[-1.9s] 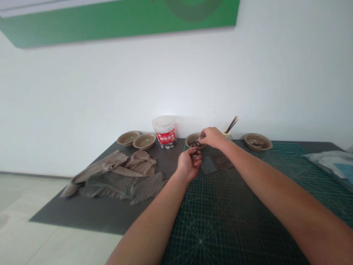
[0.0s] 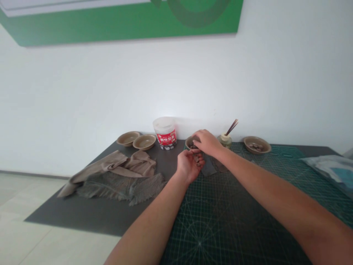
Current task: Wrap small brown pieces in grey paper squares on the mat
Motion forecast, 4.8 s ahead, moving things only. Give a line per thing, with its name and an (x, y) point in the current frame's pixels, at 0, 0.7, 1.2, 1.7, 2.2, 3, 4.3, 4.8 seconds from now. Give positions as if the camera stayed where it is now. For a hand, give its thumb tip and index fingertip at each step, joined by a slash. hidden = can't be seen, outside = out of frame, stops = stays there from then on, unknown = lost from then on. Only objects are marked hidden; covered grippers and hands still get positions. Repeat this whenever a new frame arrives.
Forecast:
grey sandpaper square: hidden hidden hidden (268, 168) (268, 168) (268, 171) (243, 162) (239, 161)
small brown wood piece: hidden hidden hidden (227, 164) (219, 161) (217, 156) (223, 166) (223, 167)
left hand: (194, 152)/(197, 151) (193, 147)/(201, 150) (210, 167)/(211, 168) (227, 169)/(227, 164) (223, 164)/(218, 157) (222, 160)/(216, 155) (229, 170)/(227, 168) (230, 167)/(225, 168)
right hand: (195, 143)/(192, 140) (201, 160)/(198, 160) (193, 142)/(193, 141) (230, 164)/(228, 166) (259, 163)/(257, 161) (257, 163)/(257, 157) (237, 171)/(226, 159) (237, 171)/(226, 159)

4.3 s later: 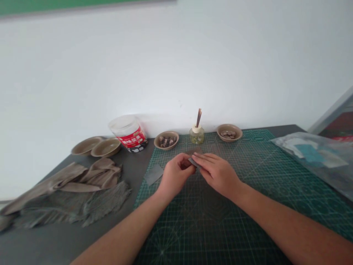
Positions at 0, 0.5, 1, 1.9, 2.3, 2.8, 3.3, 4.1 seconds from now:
grey sandpaper square: (194, 162) (187, 163) (196, 158) (187, 167) (196, 167) (194, 164) (201, 160) (195, 164)
left hand: (195, 167)/(194, 165) (194, 165)/(190, 166) (195, 164)/(190, 164) (193, 167)/(188, 170) (194, 167)/(189, 169) (195, 169)/(189, 171) (193, 164)/(189, 161) (195, 166)/(188, 169)
right hand: (201, 167)/(189, 157) (201, 168)/(188, 156) (205, 163)/(196, 152) (202, 170)/(190, 159) (202, 168)/(192, 158) (202, 171)/(191, 158) (205, 162)/(197, 152) (204, 170)/(192, 158)

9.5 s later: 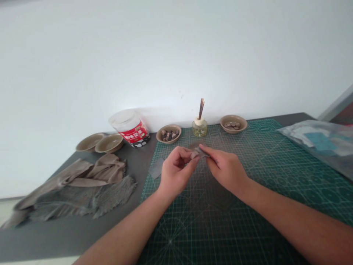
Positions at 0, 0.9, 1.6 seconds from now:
grey sandpaper square: (201, 153) (214, 155) (209, 160)
left hand: (198, 160)/(190, 163) (200, 161)/(198, 152) (204, 167)/(201, 163)
right hand: (208, 158)/(199, 148) (209, 156)/(208, 152) (206, 166)/(201, 163)

